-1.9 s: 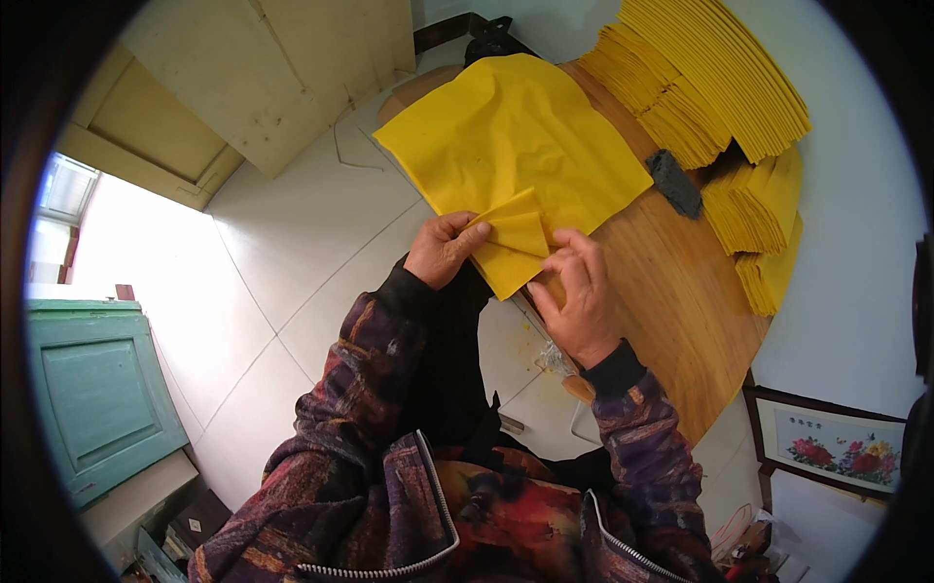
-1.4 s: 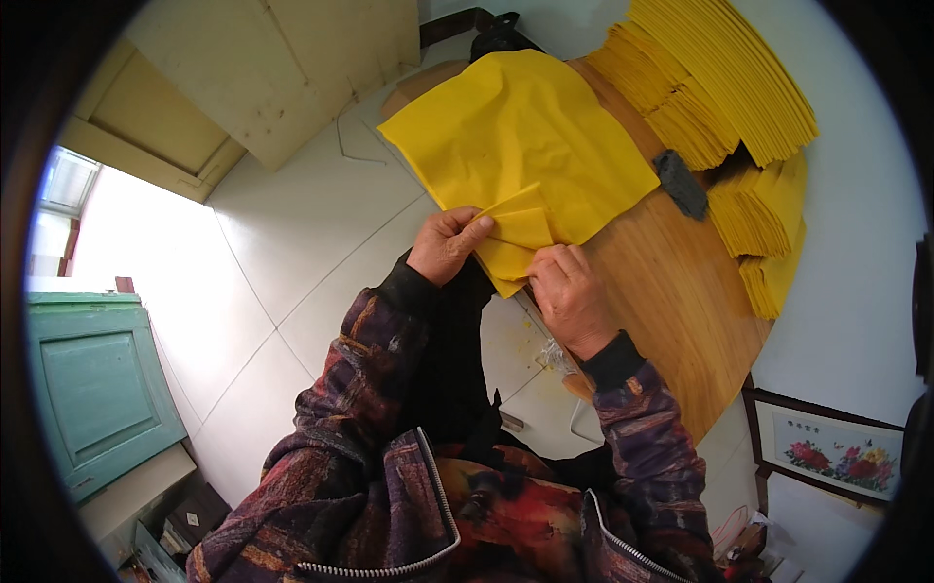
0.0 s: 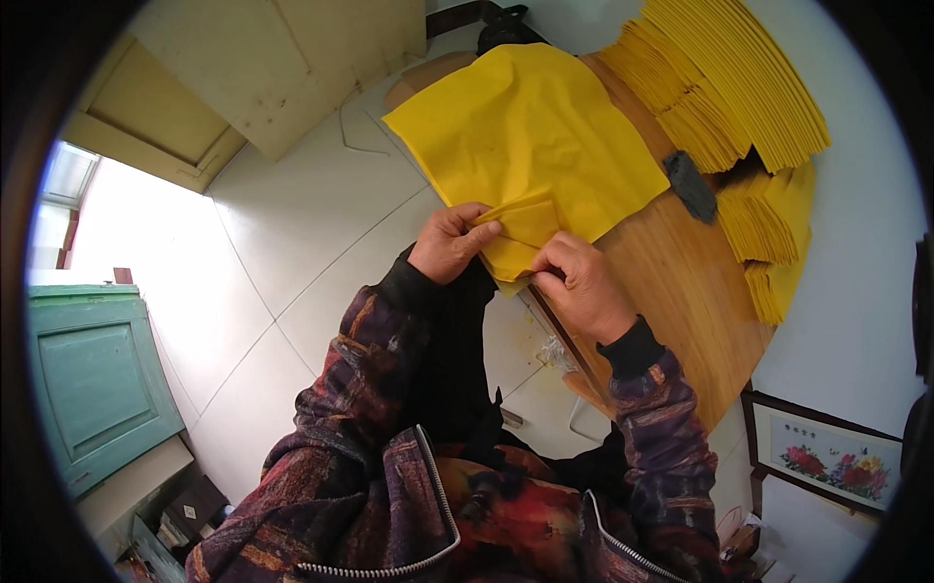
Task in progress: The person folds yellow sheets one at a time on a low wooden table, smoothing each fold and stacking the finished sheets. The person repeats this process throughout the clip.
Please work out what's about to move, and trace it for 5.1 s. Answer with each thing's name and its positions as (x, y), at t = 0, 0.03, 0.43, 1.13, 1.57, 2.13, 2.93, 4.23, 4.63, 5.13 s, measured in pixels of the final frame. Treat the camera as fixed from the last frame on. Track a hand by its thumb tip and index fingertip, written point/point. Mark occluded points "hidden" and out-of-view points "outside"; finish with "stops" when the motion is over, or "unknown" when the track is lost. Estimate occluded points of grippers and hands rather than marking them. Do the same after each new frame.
right hand: (542, 273)/(545, 268) (542, 274)/(545, 268) (653, 208)/(659, 206) (687, 187)/(692, 191) (570, 279)/(572, 265) (542, 271)/(542, 265) (544, 257)/(550, 258) (540, 272)/(540, 269) (540, 262)/(547, 258) (548, 261)/(556, 249)

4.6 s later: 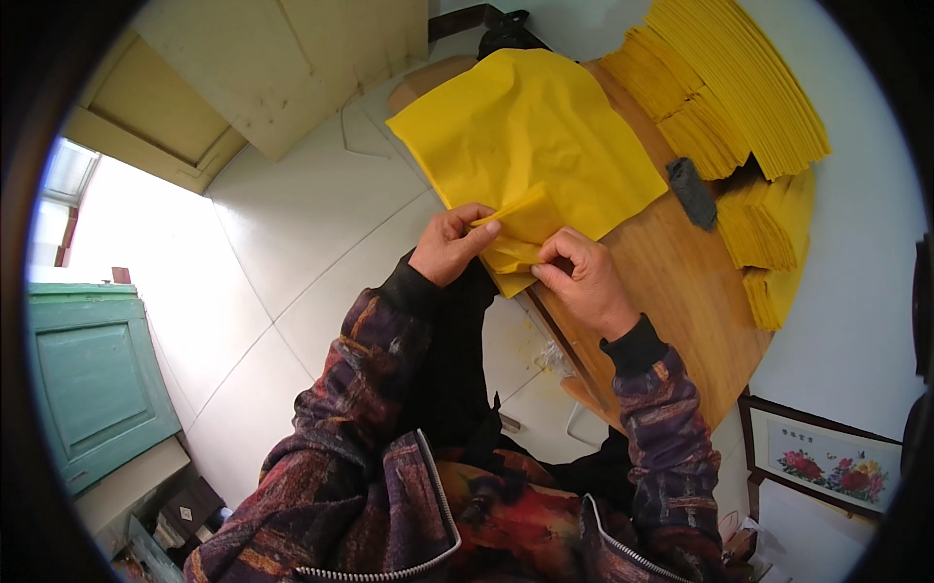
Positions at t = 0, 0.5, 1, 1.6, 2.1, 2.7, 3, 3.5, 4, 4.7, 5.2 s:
left hand: (497, 229)/(505, 225) (498, 229)/(505, 228) (498, 228)/(506, 228) (489, 249)/(507, 226) (497, 226)/(505, 226) (498, 231)/(508, 227) (494, 230)/(503, 224) (492, 253)/(503, 226) (492, 244)/(501, 225) (485, 232)/(486, 229) (499, 228)/(505, 225)
right hand: (541, 268)/(548, 264) (549, 267)/(557, 255) (538, 277)/(539, 273) (537, 267)/(550, 261) (537, 280)/(543, 258) (540, 271)/(547, 265) (537, 273)/(546, 268) (538, 270)/(548, 265) (536, 281)/(545, 275) (688, 213)/(694, 214) (561, 287)/(564, 275)

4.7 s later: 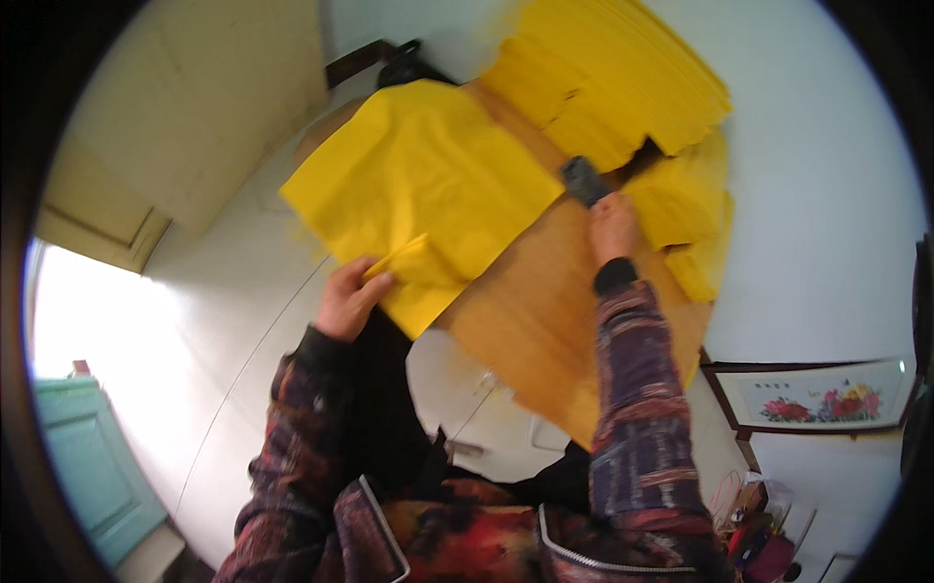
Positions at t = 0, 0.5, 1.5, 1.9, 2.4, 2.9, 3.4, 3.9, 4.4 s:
left hand: (388, 277)/(391, 273) (398, 271)/(406, 266) stops
right hand: (596, 208)/(603, 209) (468, 315)/(467, 304) (445, 305)/(452, 300) (445, 326)/(437, 305) (447, 315)/(440, 305) (446, 304)/(449, 296) (447, 321)/(437, 300) (443, 313)/(442, 307) (440, 305)/(447, 296)

